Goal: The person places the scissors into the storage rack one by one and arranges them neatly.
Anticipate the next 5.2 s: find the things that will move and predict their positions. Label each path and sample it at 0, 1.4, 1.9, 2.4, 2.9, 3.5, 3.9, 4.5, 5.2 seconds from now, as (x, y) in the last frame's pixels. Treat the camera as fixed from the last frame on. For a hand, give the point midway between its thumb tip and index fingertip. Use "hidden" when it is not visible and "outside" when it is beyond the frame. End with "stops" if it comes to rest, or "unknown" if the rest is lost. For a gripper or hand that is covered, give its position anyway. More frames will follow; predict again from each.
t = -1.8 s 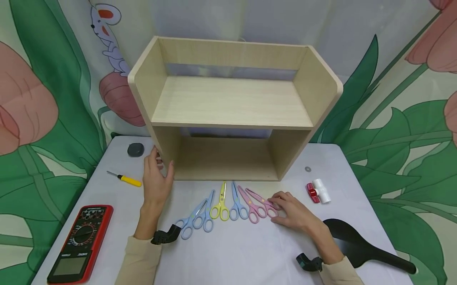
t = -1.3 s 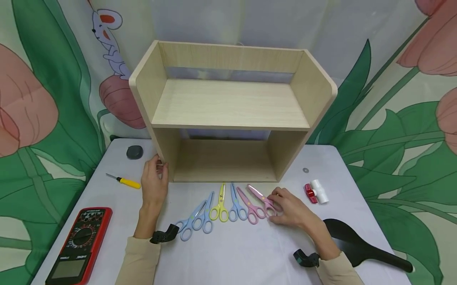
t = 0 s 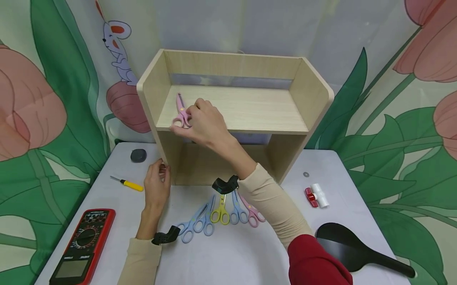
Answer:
pink scissors: (182, 113) (172, 111) stops
yellow scissors: (221, 210) (221, 210) (221, 210) (221, 207) (223, 207) (225, 206) (221, 201) (212, 149) (200, 112)
right hand: (182, 125) (203, 174) (222, 203) (225, 217) (230, 217) (231, 216) (229, 210) (220, 163) (207, 122)

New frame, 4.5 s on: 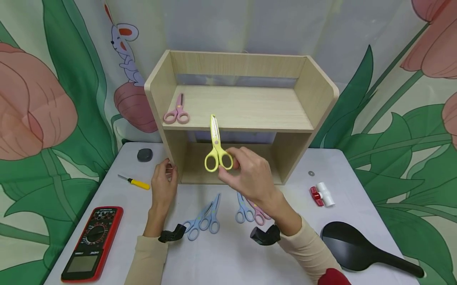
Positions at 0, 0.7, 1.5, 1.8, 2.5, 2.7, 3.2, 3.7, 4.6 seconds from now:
yellow scissors: (217, 147) (206, 112) stops
blue scissors: (243, 208) (243, 208) (243, 208) (243, 208) (243, 208) (243, 208) (242, 206) (239, 205) (233, 145)
right hand: (226, 161) (213, 121) (214, 118) (220, 135) (239, 183) (241, 193) (245, 215) (243, 213) (236, 158)

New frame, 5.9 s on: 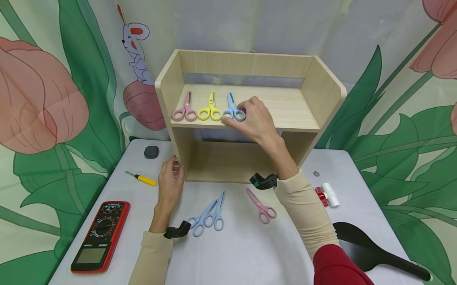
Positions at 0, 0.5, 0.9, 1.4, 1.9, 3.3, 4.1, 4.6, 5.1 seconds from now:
pink scissors: (261, 207) (261, 207) (261, 207) (261, 207) (262, 205) (273, 157) (261, 109) (256, 109) (255, 109)
right hand: (233, 116) (236, 116) (245, 138) (257, 179) (268, 208) (273, 169) (261, 117) (256, 116) (258, 141)

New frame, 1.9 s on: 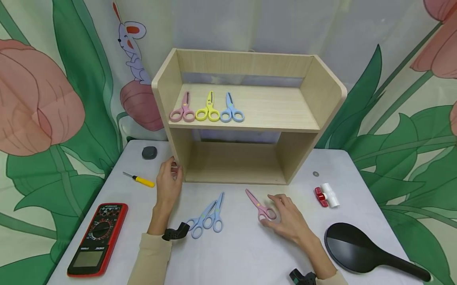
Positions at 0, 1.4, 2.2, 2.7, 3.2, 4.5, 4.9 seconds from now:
pink scissors: (261, 207) (271, 158) (260, 109) (255, 109) stops
right hand: (267, 209) (272, 171) (260, 117) (255, 116) (257, 142) (226, 217) (222, 221)

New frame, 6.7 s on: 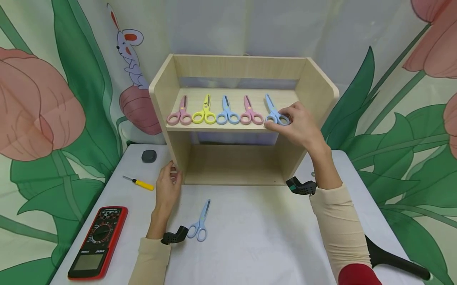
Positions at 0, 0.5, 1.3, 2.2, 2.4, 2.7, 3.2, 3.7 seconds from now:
blue scissors: (201, 222) (201, 222) (201, 222) (204, 216) (210, 215) (224, 204) (267, 148) (297, 124)
right hand: (276, 120) (275, 116) (220, 189) (206, 226) (214, 227) (225, 213) (265, 156) (297, 127)

